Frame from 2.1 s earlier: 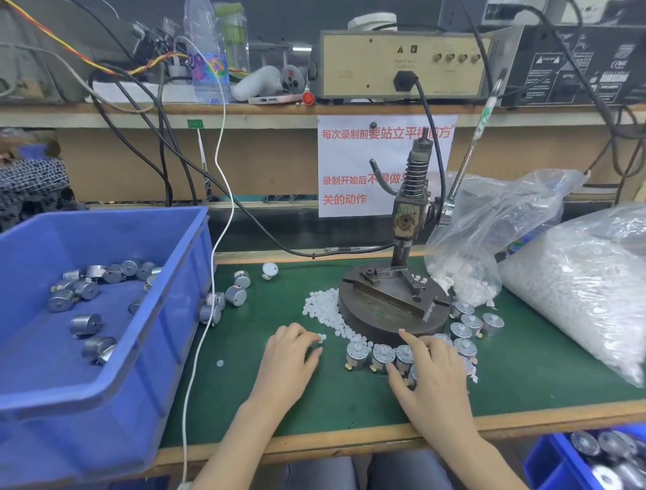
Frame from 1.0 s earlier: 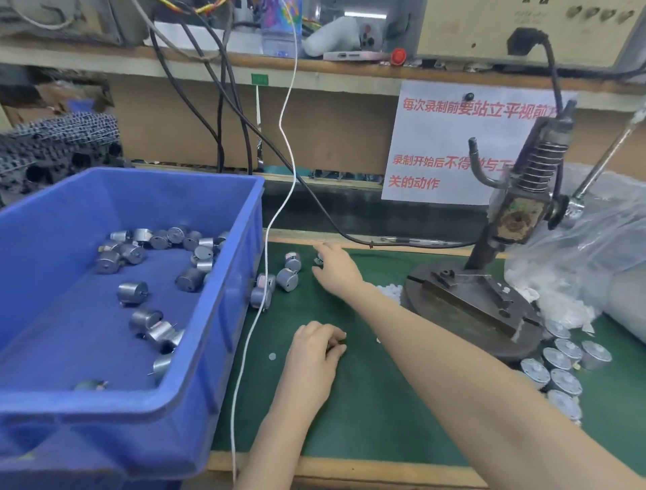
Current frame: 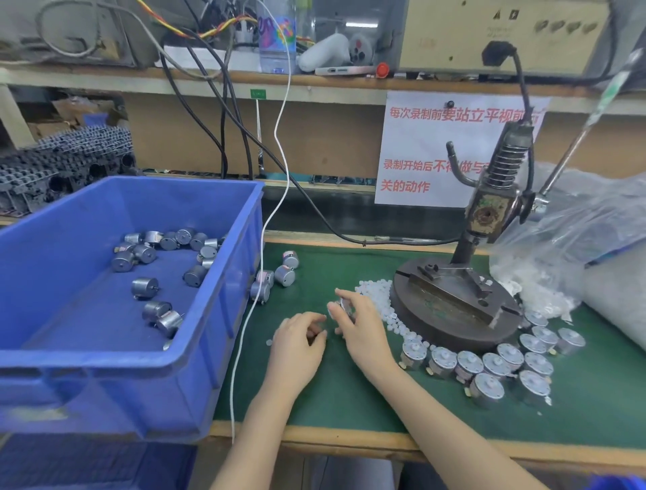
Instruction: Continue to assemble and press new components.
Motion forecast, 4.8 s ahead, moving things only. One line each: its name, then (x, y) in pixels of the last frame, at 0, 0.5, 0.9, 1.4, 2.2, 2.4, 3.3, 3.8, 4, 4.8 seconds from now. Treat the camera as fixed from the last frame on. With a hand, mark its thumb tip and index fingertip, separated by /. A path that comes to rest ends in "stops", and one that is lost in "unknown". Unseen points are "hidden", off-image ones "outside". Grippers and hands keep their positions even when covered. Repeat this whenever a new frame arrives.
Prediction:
small silver motor: (345, 306) (326, 322) (322, 327) (318, 330) (312, 330) (313, 327) (336, 335) (420, 288) (459, 273) (463, 275)
left hand: (321, 328)/(327, 314) (298, 321)/(312, 311) (302, 311)/(309, 317) (297, 310)/(305, 323) (294, 311)/(300, 321) (293, 311)/(300, 322) (303, 318)/(307, 328) (323, 320)/(326, 327) (333, 310)/(338, 317) (323, 303)/(333, 307)
right hand: (330, 301)/(332, 287) (327, 312)/(321, 292) (321, 318)/(315, 295) (317, 322)/(314, 296) (311, 322)/(311, 293) (309, 325)/(309, 296) (335, 331)/(349, 337) (405, 287)/(414, 274) (445, 270)/(460, 261) (460, 264)/(476, 258)

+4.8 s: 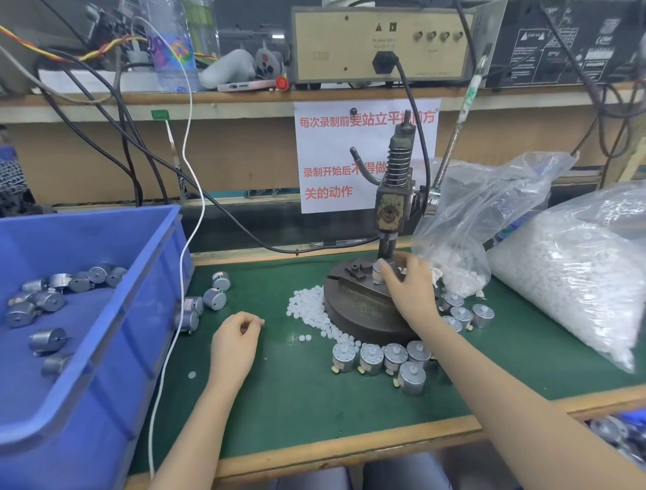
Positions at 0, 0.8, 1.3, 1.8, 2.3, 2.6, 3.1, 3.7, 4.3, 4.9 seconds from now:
small silver motor: (381, 271) (382, 273) (382, 273) (379, 298) (381, 378) (380, 377) hidden hidden (381, 380) (381, 380)
small silver motor: (214, 298) (214, 298) (214, 298) (214, 298) (214, 298) (214, 298) (214, 298) (220, 300) (276, 337) (271, 337)
metal press lever: (461, 119) (475, 160) (458, 127) stops
left hand: (255, 321)/(265, 323) (253, 320)/(262, 321) (253, 321)/(263, 321) (271, 326)/(273, 330) (301, 345)/(300, 329) (303, 343)/(303, 338) (255, 344)/(255, 342) (262, 346)/(263, 344) (245, 345)/(254, 343) (256, 343)/(257, 340)
right hand: (380, 261)/(395, 253) (425, 176)/(431, 189) (408, 257)/(430, 235) (363, 299)/(377, 286) (371, 404)/(368, 369) (365, 371)/(360, 342) (238, 302)/(235, 283) (216, 300)/(215, 286) (269, 335)/(268, 313) (267, 328)/(265, 301)

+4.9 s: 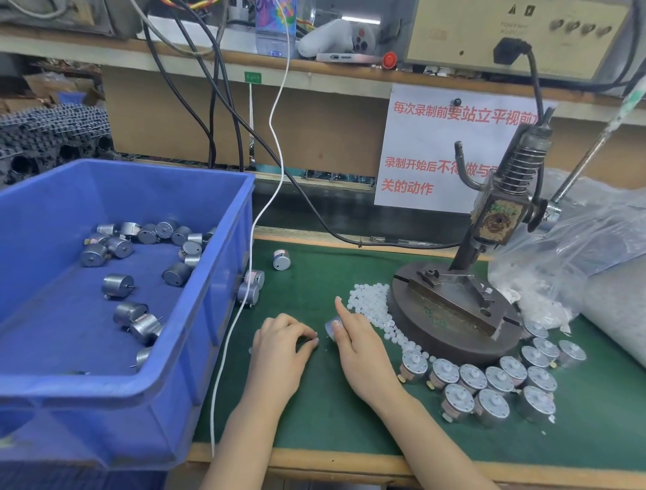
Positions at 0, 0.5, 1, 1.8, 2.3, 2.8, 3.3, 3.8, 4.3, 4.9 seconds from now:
small silver motor: (335, 328) (325, 331) (322, 332) (326, 329) (411, 297) (472, 285) (465, 281) (469, 284) (469, 284) (461, 300)
metal press lever: (601, 139) (601, 139) (601, 139) (601, 139) (601, 139) (601, 139) (601, 139) (612, 125) (631, 174) (604, 137)
left hand: (317, 331)/(316, 328) (319, 331)/(319, 322) (302, 325)/(309, 321) (298, 323)/(304, 324) (302, 319)/(302, 327) (301, 310)/(299, 328) (299, 310)/(298, 327) (300, 310)/(299, 328) (300, 309)/(298, 326) (303, 306)/(302, 320)
right hand: (333, 318)/(332, 290) (323, 321)/(321, 293) (320, 322)/(317, 293) (311, 330)/(311, 301) (395, 301)/(402, 276) (449, 287)/(457, 272) (445, 279)/(470, 260) (556, 177)/(574, 161) (551, 224)/(566, 197) (446, 297)/(447, 279)

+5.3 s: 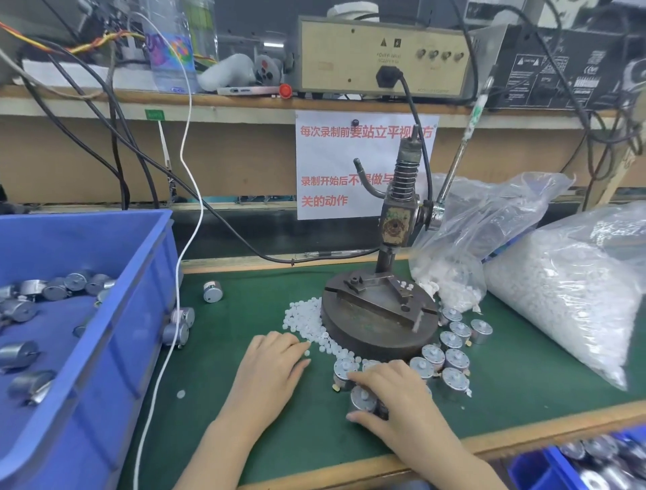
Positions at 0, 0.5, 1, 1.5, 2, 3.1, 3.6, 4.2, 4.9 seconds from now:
small silver motor: (212, 292) (212, 292) (210, 294) (220, 294) (276, 309) (252, 347) (244, 353) (246, 345) (324, 300)
left hand: (306, 371)/(307, 354) (295, 352)/(293, 350) (258, 352)/(247, 360) (254, 357)/(242, 364) (252, 359)/(257, 353) (230, 351)/(247, 342) (227, 350)/(247, 342) (225, 352)/(244, 346) (229, 358)/(247, 354)
right hand: (341, 420)/(341, 377) (309, 350)/(308, 328) (216, 300)/(198, 278) (217, 298)/(217, 287) (266, 309)/(270, 298) (250, 339)/(240, 322) (243, 346)/(235, 318) (241, 344)/(236, 319) (313, 300)/(321, 284)

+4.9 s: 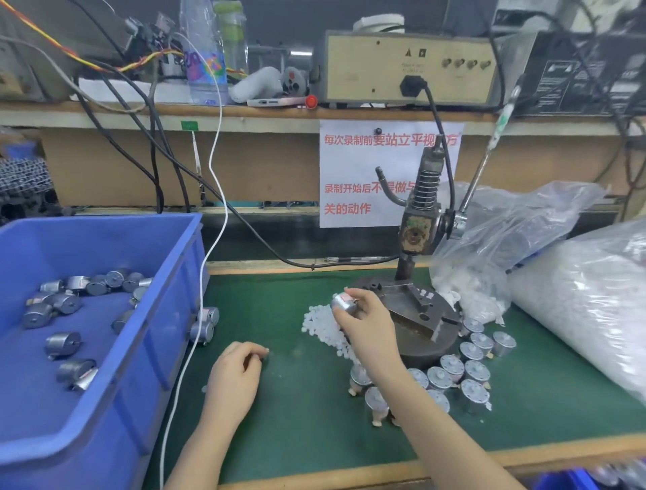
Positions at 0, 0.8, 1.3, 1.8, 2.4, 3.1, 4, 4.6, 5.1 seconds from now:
small silver motor: (344, 304) (408, 296) (408, 292) (408, 292) (408, 292) (409, 311) (504, 365) stops
small silver motor: (202, 331) (202, 331) (202, 331) (202, 331) (202, 331) hidden (285, 341) (280, 350) (278, 347)
metal press lever: (491, 149) (491, 149) (491, 149) (491, 145) (497, 193) (490, 151) stops
left hand: (251, 356)/(268, 353) (258, 347)/(274, 345) (264, 338)/(276, 339) (286, 337)/(275, 340) (268, 330)/(273, 337) (222, 345)/(213, 317) (289, 341)/(292, 323) (282, 345)/(285, 329) (277, 342)/(280, 327)
right hand: (333, 304)/(341, 288) (390, 297)/(399, 290) (400, 291)/(418, 276) (461, 202)/(468, 180) (457, 203)/(461, 203) (394, 313)/(405, 297) (434, 328)/(438, 312) (315, 320)/(312, 315) (322, 320)/(316, 318)

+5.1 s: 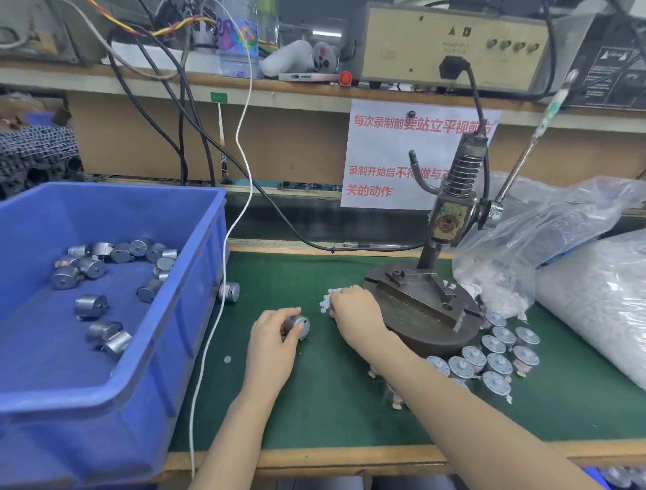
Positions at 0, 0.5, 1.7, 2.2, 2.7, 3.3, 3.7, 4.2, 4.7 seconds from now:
small silver motor: (297, 326) (292, 324) (317, 329) (314, 335) (315, 325) (306, 326) (304, 331) (307, 332) (380, 285)
left hand: (297, 321)/(301, 307) (292, 317)/(294, 305) (283, 309)/(300, 319) (277, 312)/(293, 322) (279, 314)/(294, 324) (297, 317)/(311, 316) (292, 320)/(306, 318) (288, 323)/(301, 319) (283, 330)/(300, 319)
right hand: (341, 303)/(335, 301) (327, 314)/(320, 314) (319, 318)/(314, 297) (309, 328)/(303, 302) (303, 331)/(296, 308) (305, 331)/(296, 312) (315, 344)/(298, 305) (305, 340)/(307, 309) (370, 284)/(383, 271)

